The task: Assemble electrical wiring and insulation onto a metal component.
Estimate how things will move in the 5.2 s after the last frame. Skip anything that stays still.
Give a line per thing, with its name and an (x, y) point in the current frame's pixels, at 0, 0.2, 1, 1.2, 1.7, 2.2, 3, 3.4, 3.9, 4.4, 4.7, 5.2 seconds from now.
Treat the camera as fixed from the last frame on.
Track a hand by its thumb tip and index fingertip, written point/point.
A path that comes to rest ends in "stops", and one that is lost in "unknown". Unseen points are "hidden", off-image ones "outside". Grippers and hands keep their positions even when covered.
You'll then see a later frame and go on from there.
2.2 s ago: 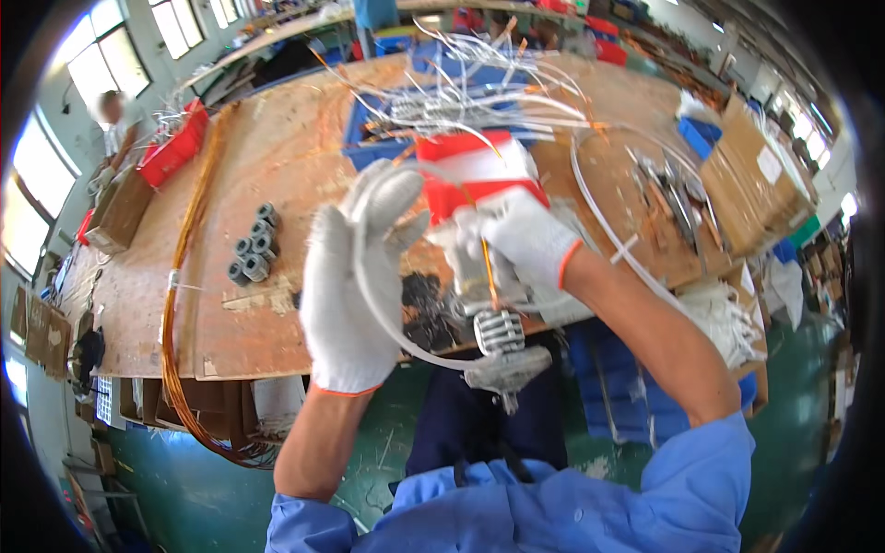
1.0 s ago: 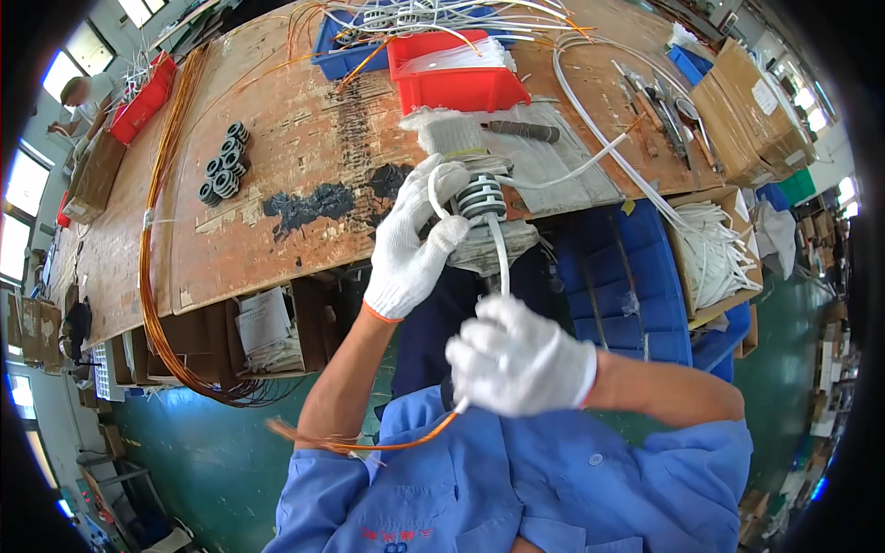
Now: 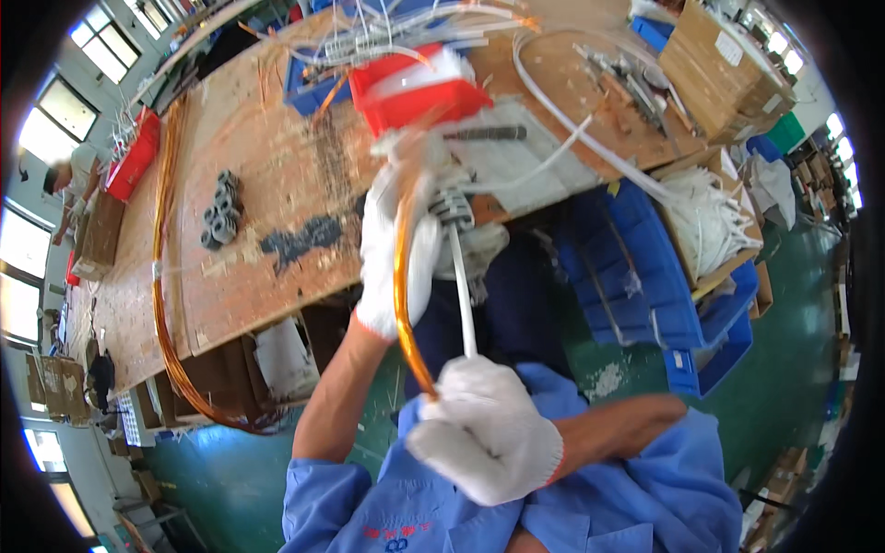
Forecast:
white-sleeved copper wire: (462, 283) (469, 253) (477, 250) (414, 208) (350, 265) (355, 202) (352, 183) (390, 193) (465, 256) (462, 262) (496, 247) (467, 187)
left hand: (433, 218)/(437, 181) (534, 367)/(531, 334) (455, 287)/(454, 313) (414, 238)/(438, 274) (283, 158)/(319, 126) (292, 88)/(366, 51) (297, 85)/(373, 70) (363, 104)/(452, 115) (457, 231)/(417, 180) (451, 205)/(427, 178) (466, 246)/(440, 182) (474, 240)/(447, 192)
right hand: (407, 447)/(432, 452) (592, 325)/(583, 377) (573, 80)/(559, 63) (471, 67)/(457, 72) (398, 123)/(395, 131) (410, 176)/(429, 188) (423, 194)/(436, 181) (473, 276)/(453, 266) (465, 340)/(467, 324) (504, 260)/(496, 283) (621, 216)/(600, 249) (472, 103)/(462, 130)

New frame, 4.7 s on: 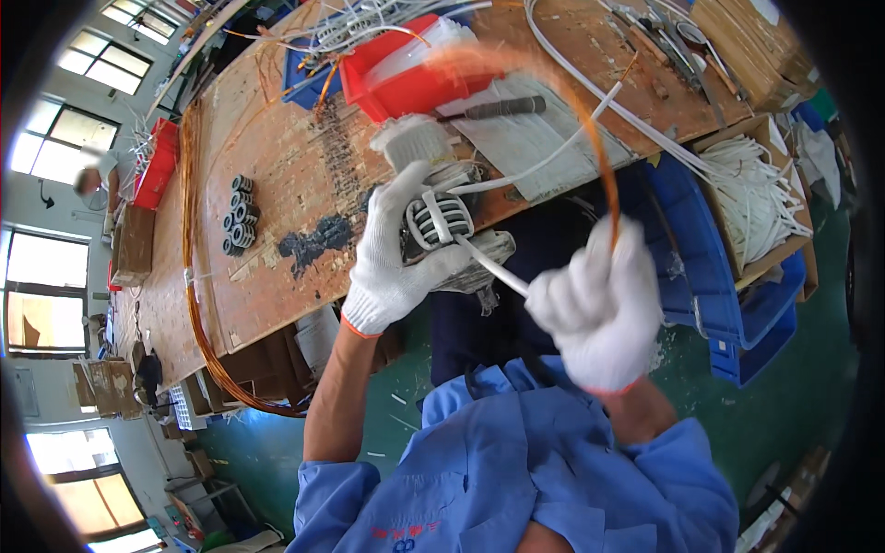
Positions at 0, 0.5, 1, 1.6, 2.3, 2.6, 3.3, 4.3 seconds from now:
white-sleeved copper wire: (491, 264) (465, 185) (467, 208) (476, 198) stops
white zip tie: hidden hidden hidden hidden (454, 54) (502, 185) (490, 204) (451, 114)
left hand: (468, 254)/(434, 184) (478, 245)/(440, 196) (478, 227)/(450, 188) (485, 235)/(456, 194) (485, 231)/(457, 193) (437, 172)/(455, 191) (409, 181)/(429, 191) (450, 157)/(449, 164)
right hand: (641, 235)/(612, 276) (462, 85)/(456, 117) (501, 252)/(518, 252) (468, 33)/(473, 32) (484, 80)/(479, 61) (536, 228)/(527, 225) (500, 183)/(500, 211) (487, 178)/(487, 165)

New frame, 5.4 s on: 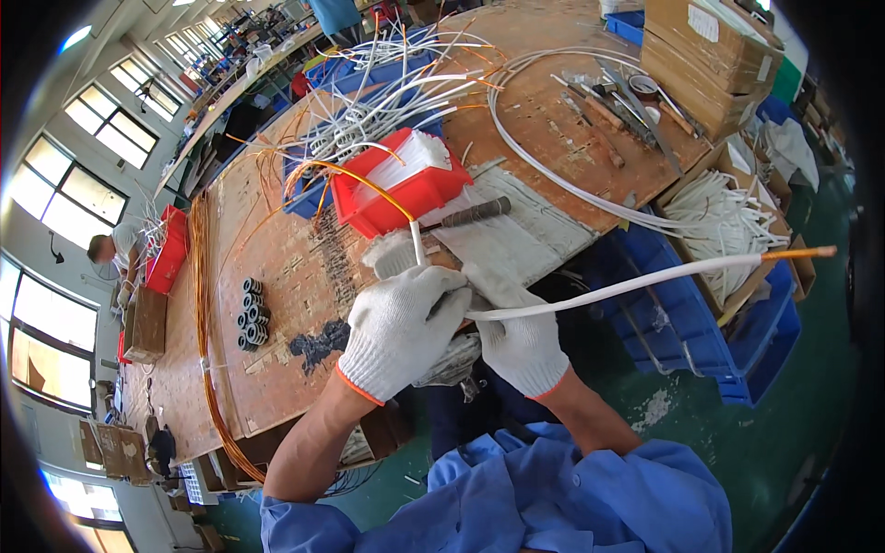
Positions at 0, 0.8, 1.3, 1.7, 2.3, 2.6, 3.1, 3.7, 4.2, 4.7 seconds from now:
stacked ring core with white windings: (427, 327) (427, 327) (427, 327) (427, 327) (427, 327) (421, 354) (411, 398) (399, 447) (395, 452) (282, 352)
white-sleeved copper wire: (477, 315) (460, 328) (459, 368) (460, 367) (460, 367) (459, 354) (460, 350) (429, 419) (434, 417) (235, 310)
white zip tie: hidden (466, 295) (466, 295) (464, 262) (485, 298) (501, 295) (474, 298) (392, 376) (390, 373) (256, 258)
left hand: (460, 302)/(459, 286) (461, 211)/(479, 250) (449, 342)/(428, 303) (450, 333)/(432, 305) (411, 325)/(447, 299) (424, 336)/(439, 331) (428, 327)/(445, 320) (427, 481)/(393, 444) (419, 483)/(401, 446) (211, 334)/(288, 321)
right hand: (475, 309)/(470, 268) (542, 300)/(510, 333) (513, 338)/(496, 359) (471, 283)/(475, 326) (483, 350)/(472, 363) (520, 328)/(515, 348) (492, 367)/(483, 345) (667, 213)/(658, 237) (515, 366)/(530, 363) (357, 366)/(351, 330)

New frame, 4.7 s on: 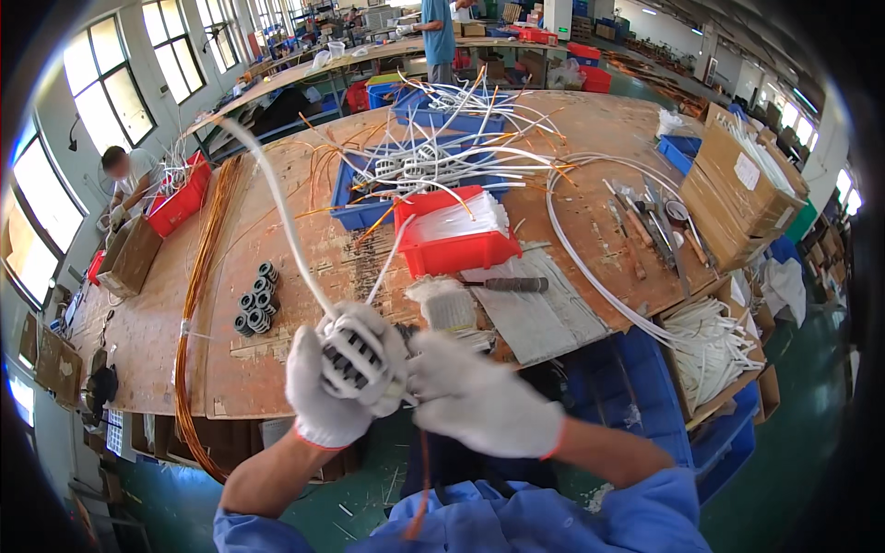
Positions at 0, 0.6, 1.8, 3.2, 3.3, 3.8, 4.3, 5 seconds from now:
stacked ring core with white windings: (357, 358) (221, 157) hidden hidden hidden hidden hidden hidden
white-sleeved copper wire: (321, 299) (229, 229) hidden hidden hidden hidden hidden hidden
metal vise handle: hidden (484, 438) (454, 423) hidden hidden (437, 442) (474, 435) (495, 425)
dark stacked ring core: hidden hidden (242, 326) (456, 345) (460, 350) (462, 364) stops
left hand: (282, 313)/(371, 330) (216, 125)/(226, 139) (234, 320)/(228, 312) (448, 366)/(441, 331) (451, 370)/(444, 334) (469, 387)/(441, 355) (465, 384)/(437, 349) (469, 384)/(436, 348)
right hand: (418, 392)/(412, 356) (474, 456)/(470, 458) (462, 415)/(461, 411) (552, 404)/(539, 408) (551, 407)/(539, 408) (433, 517)/(418, 507) (453, 478)/(458, 438) (486, 440)/(500, 401)

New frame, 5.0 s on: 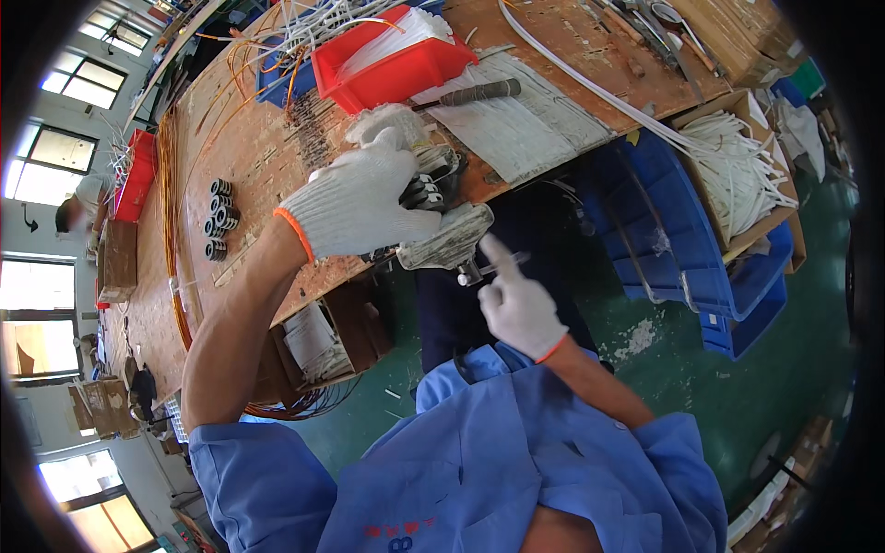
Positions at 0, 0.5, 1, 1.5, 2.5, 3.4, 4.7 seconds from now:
metal vise handle: (494, 267) (469, 284) (424, 300) (511, 253) stops
long white-sleeved copper wire: hidden hidden (525, 34) (508, 12) (477, 339) (404, 299) (365, 262)
left hand: (432, 219)/(386, 187) (423, 230)/(397, 159) (423, 245)/(391, 183) (425, 294)/(416, 272) (289, 114)/(329, 101) (330, 178)/(309, 156) (328, 169)/(314, 172)
right hand: (487, 287)/(493, 235) (439, 314)/(439, 287) (483, 276)/(476, 278) (569, 78)/(576, 79) (613, 406)/(616, 396) (484, 339)/(481, 346) (381, 279)/(381, 283)

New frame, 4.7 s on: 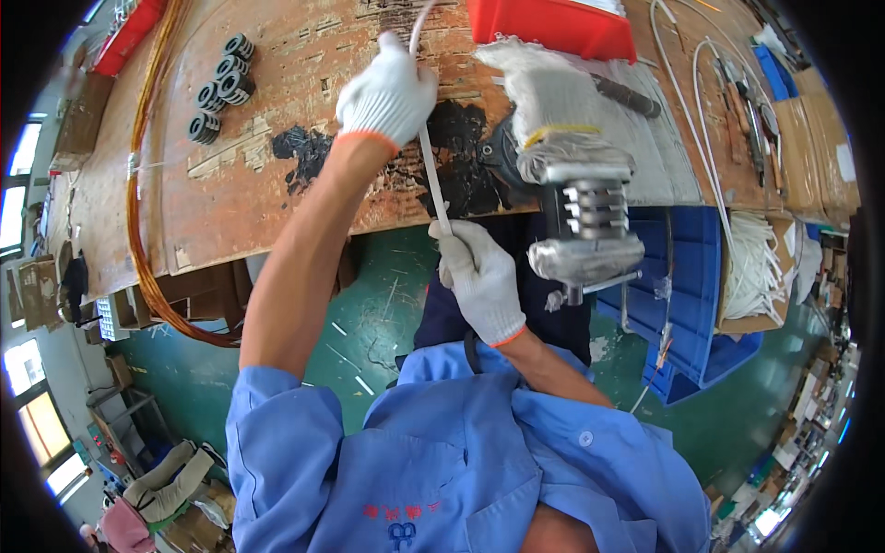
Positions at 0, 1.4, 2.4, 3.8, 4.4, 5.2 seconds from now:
long white-sleeved copper wire: (442, 218) (594, 328) (631, 272) (574, 349) (177, 257) (119, 261)
left hand: (419, 74)/(391, 68) (583, 302)/(579, 266) (446, 340)/(444, 334) (589, 255)/(571, 154) (595, 279)/(570, 165) (594, 265)/(563, 164)
right hand: (443, 242)/(435, 243) (600, 374)/(585, 379) (610, 322)/(582, 338) (669, 358)/(669, 350) unknown

